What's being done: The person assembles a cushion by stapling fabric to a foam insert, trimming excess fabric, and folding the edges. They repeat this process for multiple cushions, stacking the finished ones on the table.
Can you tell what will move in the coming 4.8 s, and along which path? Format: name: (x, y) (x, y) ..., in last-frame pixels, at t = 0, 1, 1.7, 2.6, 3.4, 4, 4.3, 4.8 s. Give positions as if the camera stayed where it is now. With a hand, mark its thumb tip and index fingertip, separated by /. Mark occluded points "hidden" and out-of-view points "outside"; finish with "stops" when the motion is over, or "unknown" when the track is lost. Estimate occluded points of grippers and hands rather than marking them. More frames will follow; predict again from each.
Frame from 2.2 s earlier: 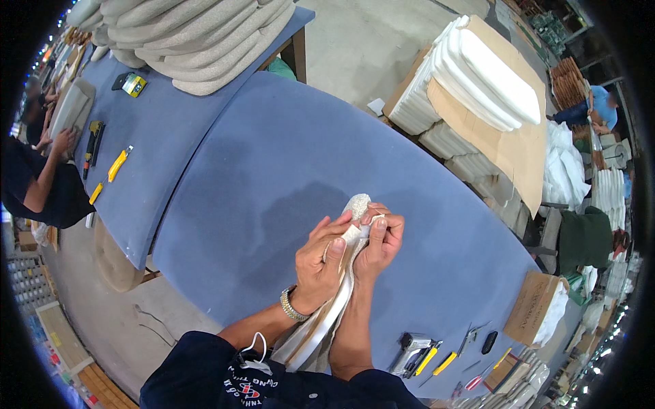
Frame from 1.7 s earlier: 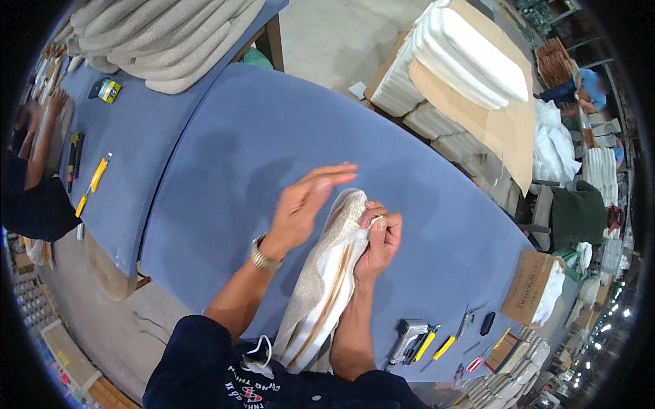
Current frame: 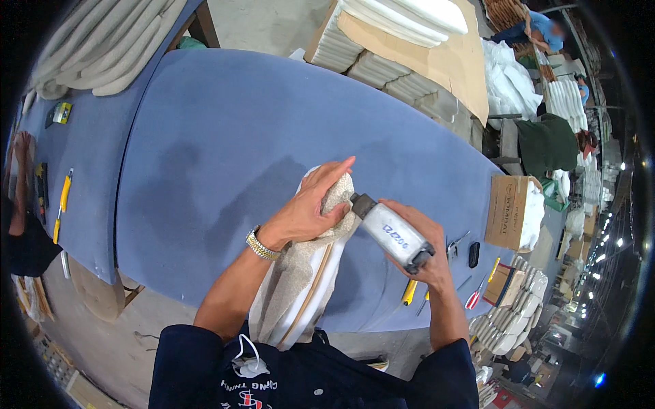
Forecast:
beige fabric-covered foam cushion: (305, 266) (298, 256) (308, 258) (245, 271) (161, 351) (172, 322) (169, 298) (188, 285)
silver pneumatic staple gun: (394, 233) (376, 208) (388, 200) (362, 261) (371, 262) stops
left hand: (339, 209)/(355, 158) (338, 199)/(350, 146) (353, 207)/(351, 148) (257, 200)/(241, 141) (166, 364)/(119, 338) (152, 383)/(131, 380) unknown
right hand: (386, 248)/(389, 201) (374, 235)/(362, 176) (385, 222)/(367, 177) (363, 253)/(370, 240) (101, 335)/(103, 262) (189, 210)/(203, 185) (149, 264)/(158, 252) (182, 237)/(181, 231)

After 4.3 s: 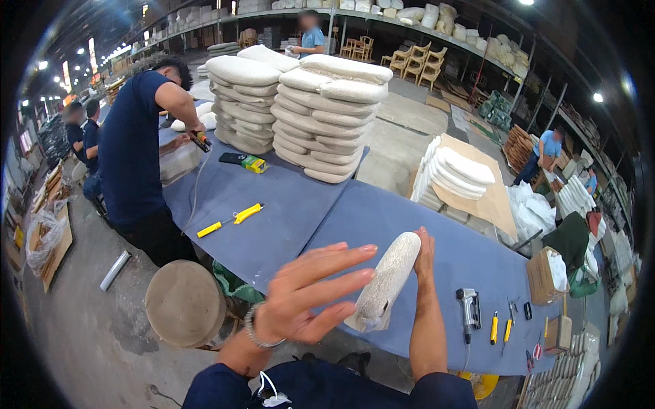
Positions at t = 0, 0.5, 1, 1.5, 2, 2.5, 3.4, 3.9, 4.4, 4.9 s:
beige fabric-covered foam cushion: (387, 280) (398, 278) (405, 289) (370, 304) (349, 306) (428, 281) (435, 284) (428, 292) (443, 287) (433, 280)
left hand: (363, 310)/(379, 277) (310, 293)/(314, 272) (294, 327)/(287, 320) (367, 306)/(338, 287) (299, 308)/(288, 305) (386, 309)/(394, 311) (439, 238)/(434, 226) (444, 246)/(433, 244) (449, 247)/(447, 245) (443, 239)/(441, 236)
right hand: (427, 225)/(412, 236) (432, 227)/(417, 237) (444, 240)/(424, 249) (399, 267)/(386, 273) (402, 271)/(388, 273) (473, 205)/(452, 212) (451, 247)/(450, 239) (449, 234)/(442, 238) (456, 247)/(449, 252) (445, 242)/(439, 247)

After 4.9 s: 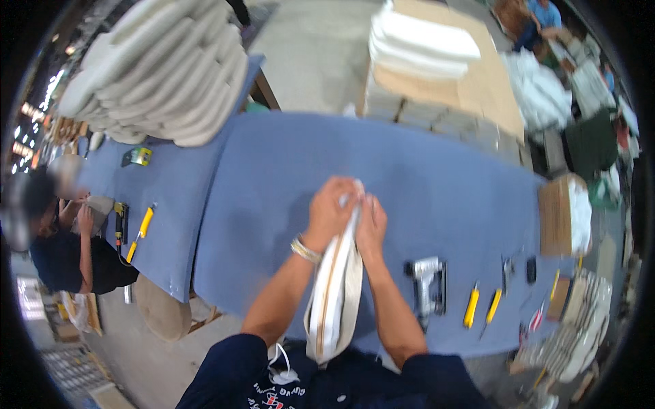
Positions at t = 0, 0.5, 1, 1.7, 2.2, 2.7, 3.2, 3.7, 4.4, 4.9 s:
beige fabric-covered foam cushion: (336, 281) (354, 283) (354, 283) (354, 283) (356, 280) (350, 271) (359, 259) (352, 241) (327, 221) (312, 221)
left hand: (362, 196)/(361, 188) (310, 332)/(309, 328) (279, 346)/(286, 343) (278, 342)/(282, 333) (331, 272)/(319, 252) (357, 199)/(351, 171) (376, 207)/(379, 204) (358, 205)/(358, 212) (360, 188)/(368, 197) (352, 204)/(361, 197)
right hand: (371, 197)/(360, 207) (434, 254)/(433, 248) (284, 336)/(292, 329) (307, 332)/(307, 328) (366, 297)/(378, 288) (328, 286)/(335, 273) (384, 208)/(371, 216) (354, 218)/(360, 226) (349, 203)/(355, 213) (325, 227)/(332, 231)

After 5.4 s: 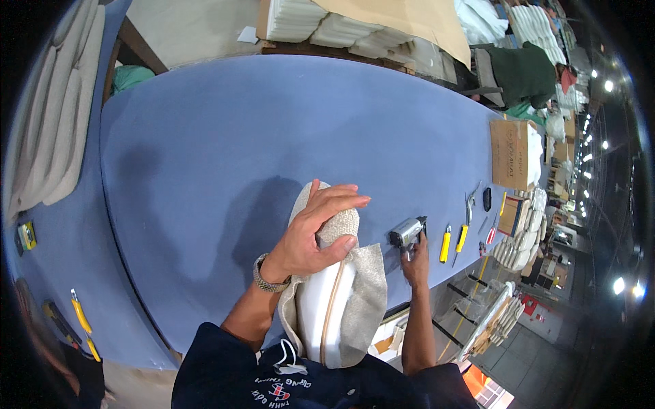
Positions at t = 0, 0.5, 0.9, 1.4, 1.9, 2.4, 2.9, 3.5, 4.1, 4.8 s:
beige fabric-covered foam cushion: (334, 281) (345, 275) (331, 276) (320, 274) (321, 267) (326, 272) (332, 272) (328, 291) (425, 408) (435, 396)
silver pneumatic staple gun: (408, 234) (440, 255) (396, 284) (383, 290) (387, 270) (390, 262) (390, 260) (413, 249) (410, 239) (410, 239)
left hand: (348, 243)/(361, 203) (348, 246)/(359, 200) (347, 248)/(359, 198) (343, 252)/(360, 196) (353, 184)/(369, 193) (368, 168)/(363, 206) (367, 165)/(361, 202) (353, 169)/(349, 181) (396, 386)/outside (448, 370)/(448, 370)
right hand: (404, 253)/(420, 232) (416, 269)/(430, 222) (392, 305)/(379, 247) (384, 301)/(366, 250) (378, 290)/(371, 220) (384, 282)/(370, 213) (380, 282)/(370, 209) (401, 257)/(410, 223) (440, 268)/(446, 243) (494, 352)/(514, 318)

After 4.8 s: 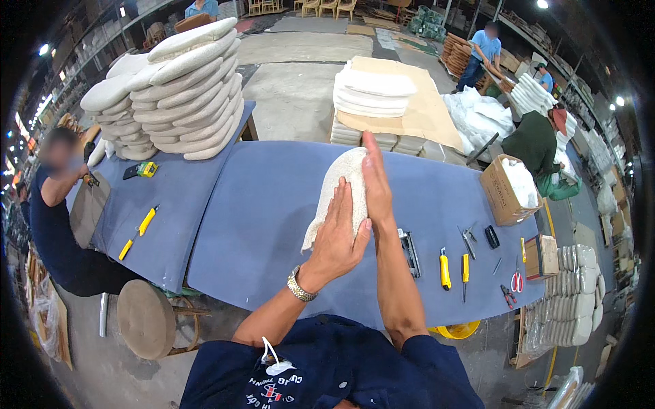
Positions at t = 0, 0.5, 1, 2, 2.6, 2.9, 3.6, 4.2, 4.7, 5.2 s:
beige fabric-covered foam cushion: (336, 199) (337, 237) (351, 304) (295, 277) (293, 262) (302, 267) (293, 277) (299, 269) (322, 248) (323, 252)
left hand: (368, 224)/(346, 184) (353, 314)/(361, 267) (317, 276)/(337, 260) (254, 279)/(258, 255) (281, 262)/(273, 241) (293, 278)/(281, 243) (324, 238)/(311, 212) (260, 312)/(251, 283) (300, 296)/(309, 271) (304, 298)/(313, 275)
right hand: (367, 158)/(364, 136) (354, 223)/(365, 167) (378, 357)/(390, 333) (313, 283)/(328, 273) (344, 253)/(342, 253) (330, 249)/(328, 254) (334, 247)/(325, 266) (338, 243)/(333, 255) (344, 260)/(340, 263) (344, 266)/(332, 264)

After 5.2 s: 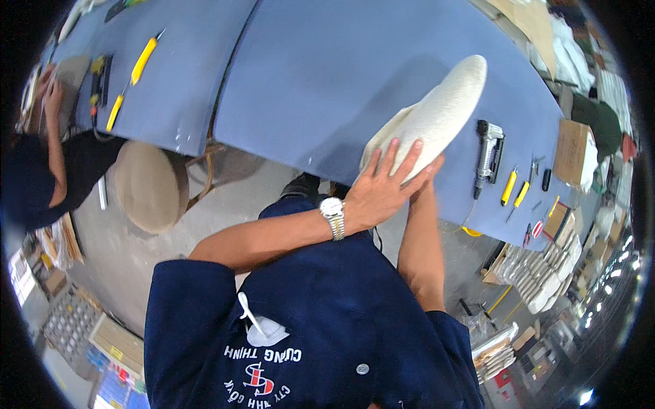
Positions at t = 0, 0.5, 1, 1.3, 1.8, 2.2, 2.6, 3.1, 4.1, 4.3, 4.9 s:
beige fabric-covered foam cushion: (428, 121) (404, 134) (408, 110) (421, 98) (419, 123) (384, 117) (396, 132) (392, 173) (444, 202) (444, 202) (430, 199)
left hand: (404, 184)/(433, 165) (471, 88)/(471, 51) (419, 124)/(408, 78) (377, 133)/(357, 88) (340, 45)/(348, 40) (340, 57)/(366, 56) (361, 85)/(375, 82) (372, 138)/(373, 131) (468, 166)/(477, 155) (470, 168)/(479, 156) (470, 179)/(480, 167)
right hand: (435, 139)/(419, 129) (428, 133)/(409, 136) (420, 124)/(408, 126) (499, 119)/(481, 104) (496, 151)/(499, 106) (426, 161)/(437, 133) (461, 108)/(464, 103) (460, 164)/(444, 162) (479, 173)/(482, 171) (475, 176)/(483, 172) (473, 180)/(478, 181)

